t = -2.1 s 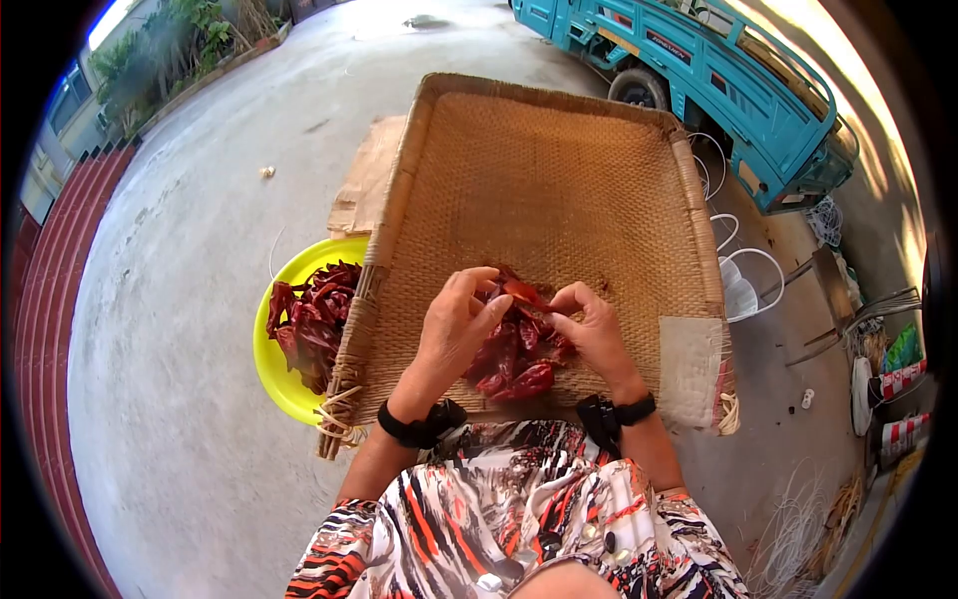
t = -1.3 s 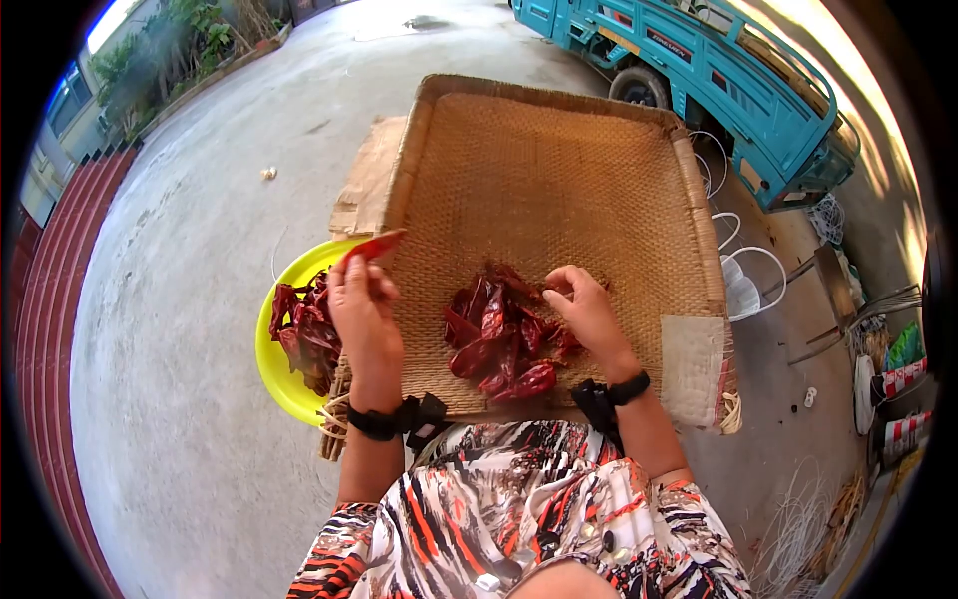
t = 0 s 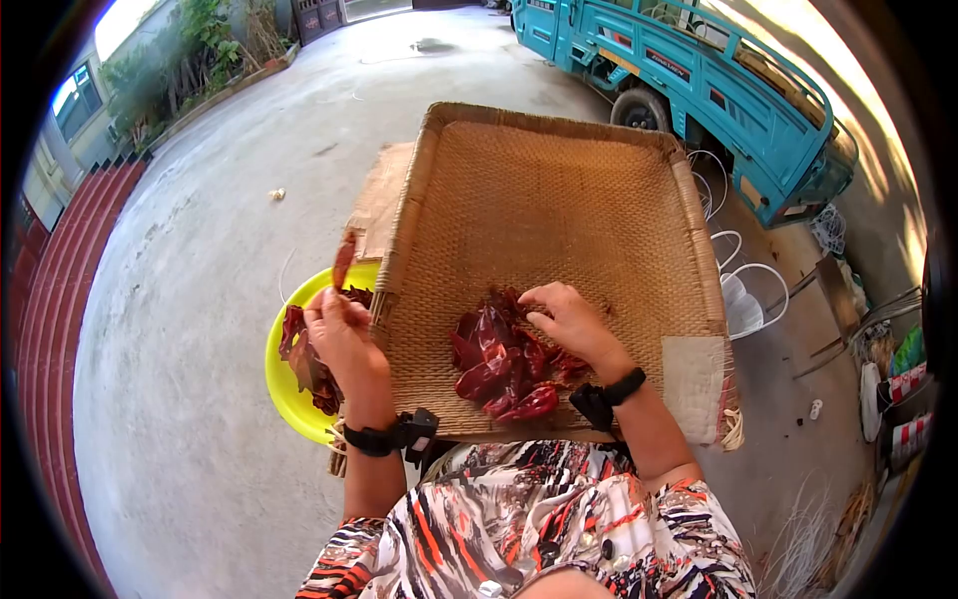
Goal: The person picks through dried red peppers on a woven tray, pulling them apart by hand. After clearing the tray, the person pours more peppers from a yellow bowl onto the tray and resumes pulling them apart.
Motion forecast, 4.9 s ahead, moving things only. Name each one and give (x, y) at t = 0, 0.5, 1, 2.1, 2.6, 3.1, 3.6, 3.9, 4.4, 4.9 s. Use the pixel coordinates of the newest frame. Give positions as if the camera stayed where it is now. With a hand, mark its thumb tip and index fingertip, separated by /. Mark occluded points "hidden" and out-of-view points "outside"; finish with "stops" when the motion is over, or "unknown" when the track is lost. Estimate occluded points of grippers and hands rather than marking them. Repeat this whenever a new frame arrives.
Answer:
small dark dried pepper: hidden (525, 305) (508, 323) (502, 325) hidden hidden hidden hidden hidden hidden
left hand: (328, 291)/(329, 285) (463, 302)/(461, 285) (486, 308)/(489, 307) (498, 314)/(499, 317) (300, 302)/(293, 295) (441, 297)/(440, 284) (511, 322)/(508, 321) (475, 302)/(472, 304) (346, 285)/(336, 273) (488, 313)/(487, 310)
right hand: (531, 316)/(525, 301) (538, 309)/(537, 302) (535, 322)/(535, 308) (508, 326)/(509, 316) (510, 321)/(513, 304) (511, 316)/(515, 302) (518, 333)/(519, 313) (526, 322)/(528, 302) (512, 320)/(504, 305) (503, 323)/(504, 311)

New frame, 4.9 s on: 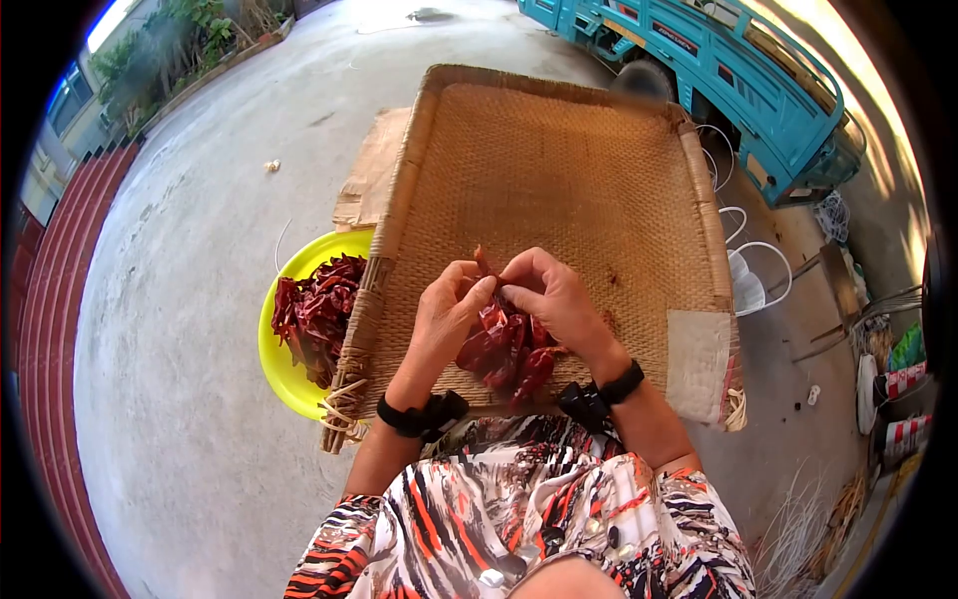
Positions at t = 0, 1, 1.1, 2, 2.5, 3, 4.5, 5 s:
long glossy red dried pepper: (533, 374) (533, 374) (533, 374) (532, 373) (538, 317) (343, 230) hidden hidden
pointed red dried pepper: hidden (507, 356) (507, 356) (507, 356) (507, 356) (504, 359) (338, 228) hidden
wide dark red dried pepper: (482, 349) (482, 349) (482, 349) (482, 349) (482, 349) (482, 349) (484, 343) (486, 318)
left hand: (489, 280)/(487, 277) (457, 271)/(451, 246) (503, 300)/(494, 284) (348, 252)/(358, 244) (530, 315)/(526, 314) (332, 260)/(353, 256) (349, 259)/(358, 252) (467, 271)/(470, 263)
right hand: (504, 290)/(506, 278) (529, 299)/(522, 284) (532, 296)/(525, 285) (551, 369)/(542, 346) (555, 317)/(555, 310) (521, 358)/(512, 340) (511, 331)/(504, 302) (516, 326)/(515, 312)

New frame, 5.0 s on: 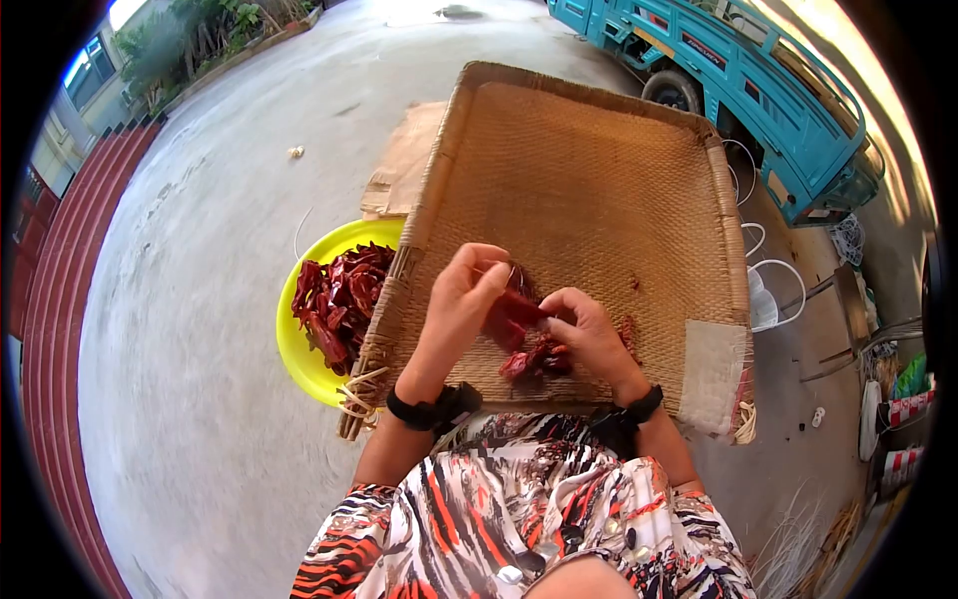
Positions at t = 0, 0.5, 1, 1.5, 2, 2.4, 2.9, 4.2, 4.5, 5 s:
wide dark red dried pepper: (515, 314) (553, 302) (480, 230) hidden hidden hidden hidden hidden hidden hidden
small orange-red dried pepper: hidden hidden (604, 339) (604, 339) (573, 331) (513, 254) hidden hidden hidden hidden
curved red dried pepper: hidden hidden hidden hidden hidden (601, 335) (600, 334) (574, 325) (558, 300) (350, 251)
left hand: (501, 266)/(503, 258) (533, 294)/(535, 296) (447, 241)/(457, 237) (324, 248)/(342, 232) (572, 330)/(572, 311) (495, 258)/(500, 247) (312, 256)/(305, 248) (567, 315)/(569, 321) (529, 277)/(538, 281) (362, 243)/(346, 229)
right hand: (543, 324)/(542, 310) (584, 294)/(577, 293) (618, 293)/(617, 288) (626, 345)/(637, 337) (590, 350)/(591, 342) (628, 306)/(632, 295) (611, 343)/(605, 327) (585, 333)/(586, 328) (600, 319)/(597, 312) (595, 331)/(594, 317)

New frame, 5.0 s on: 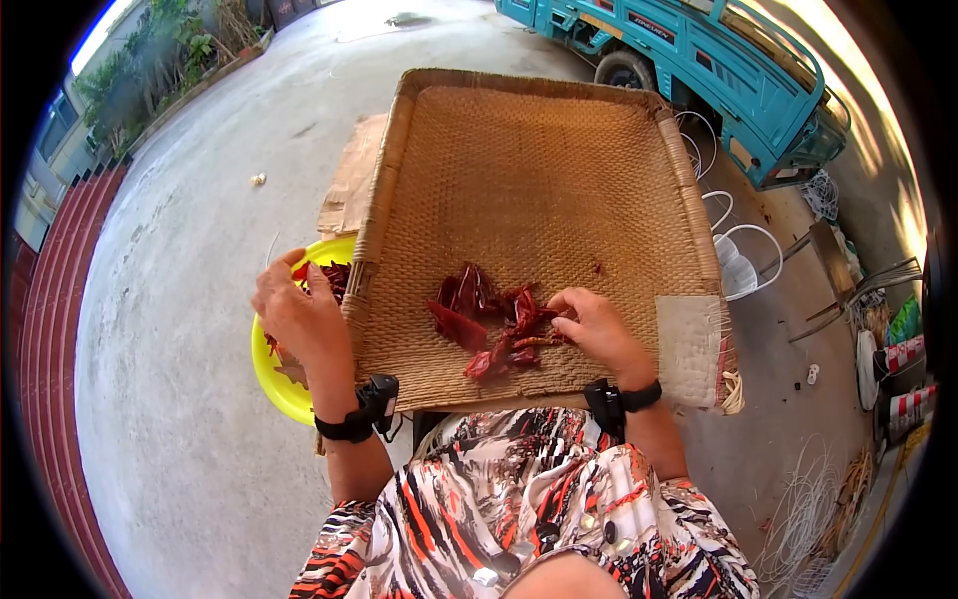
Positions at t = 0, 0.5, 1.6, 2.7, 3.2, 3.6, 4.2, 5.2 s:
small red dried pepper piece: hidden (563, 333) (563, 333) (535, 321) (464, 300) hidden hidden hidden
left hand: (311, 265)/(294, 254) (458, 287)/(451, 275) (386, 269)/(374, 278) (527, 308)/(516, 278) (452, 272)/(468, 276) (296, 269)/(286, 258) (518, 319)/(518, 299) (366, 264)/(348, 252)
right hand: (558, 321)/(556, 307) (562, 314)/(560, 305) (582, 330)/(588, 310) (544, 329)/(543, 318) (550, 300)/(551, 286) (551, 317)/(543, 300) (537, 321)/(536, 311) (529, 316)/(527, 304)

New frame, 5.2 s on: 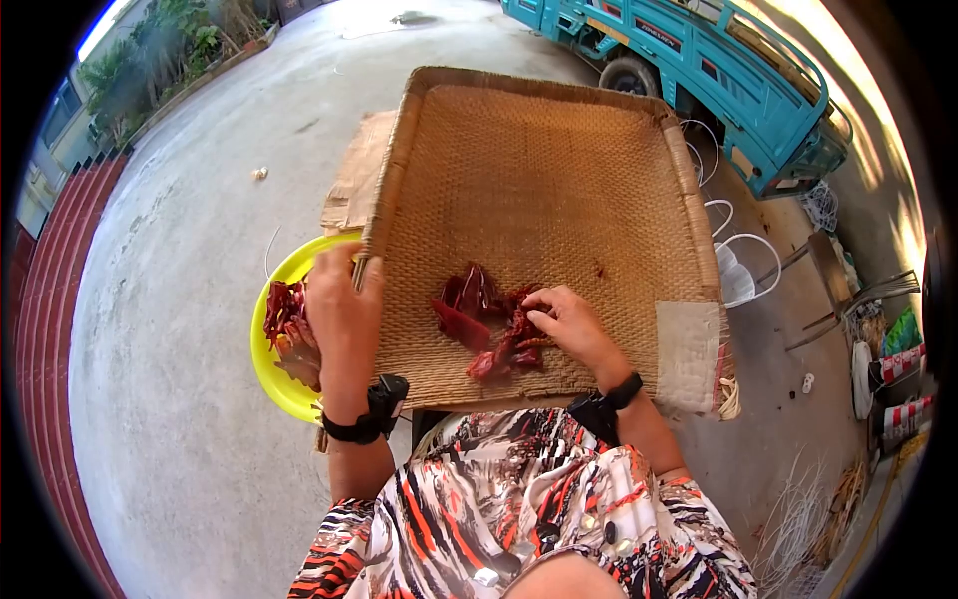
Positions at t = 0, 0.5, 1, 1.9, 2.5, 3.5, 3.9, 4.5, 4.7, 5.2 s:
thin orange-red dried pepper: (530, 344) hidden hidden (522, 339) (521, 319) hidden hidden hidden hidden hidden
small narrow red dried pepper: hidden hidden hidden (522, 293) (522, 293) (518, 310) (507, 315) (411, 274) (339, 266) hidden
left hand: (372, 260)/(355, 248) (495, 307)/(487, 289) (520, 306)/(522, 307) (398, 282)/(382, 256) (510, 322)/(508, 319) (456, 300)/(447, 283) (500, 317)/(493, 311) (400, 271)/(391, 274) (333, 275)/(321, 274) (464, 312)/(452, 297)
right hand: (532, 317)/(529, 305) (543, 299)/(544, 287) (532, 305)/(532, 296) (539, 340)/(532, 329) (531, 322)/(527, 314) (519, 322)/(517, 306) (512, 327)/(517, 311) (515, 319)/(512, 304) stops

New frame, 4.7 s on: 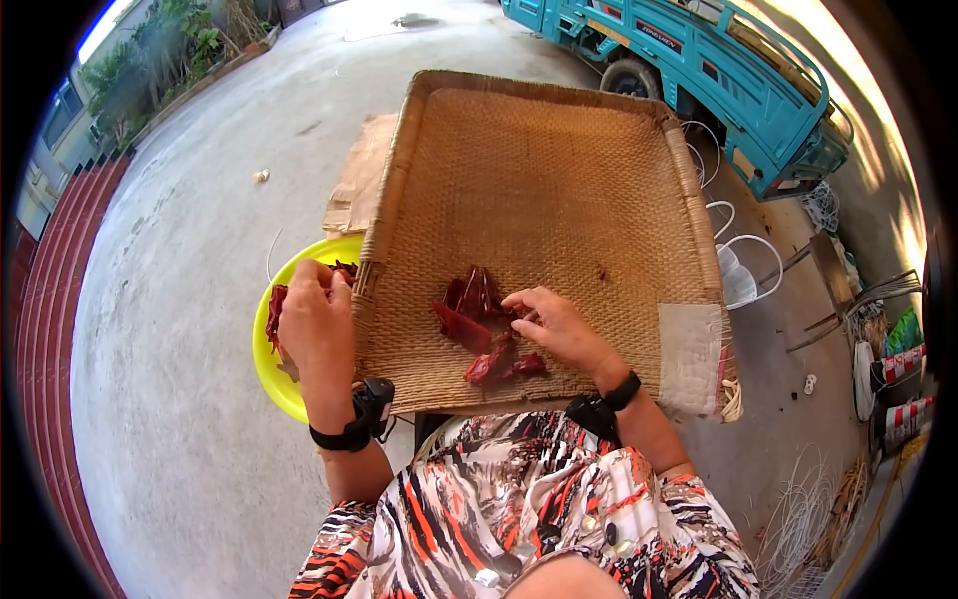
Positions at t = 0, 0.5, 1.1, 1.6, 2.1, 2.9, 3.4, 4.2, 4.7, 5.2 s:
glossy maroon dried pepper: (489, 295) (489, 295) (489, 295) (489, 295) (489, 295) (511, 301) (500, 275) (397, 242) hidden hidden
left hand: (336, 278)/(324, 277) (467, 315)/(454, 300) (497, 314)/(497, 287) (501, 311)/(497, 310) (311, 262)/(294, 257) (493, 329)/(484, 310) (503, 302)/(495, 274) (392, 264)/(385, 246) (426, 289)/(421, 269) (459, 334)/(456, 321)
right hand: (518, 325)/(510, 303) (517, 318)/(509, 304) (524, 315)/(521, 305) (528, 311)/(519, 305) (534, 298)/(528, 294) (516, 303)/(521, 295) (510, 296)/(508, 297) (541, 282)/(535, 281) (536, 287)/(531, 287) (508, 314)/(503, 306)

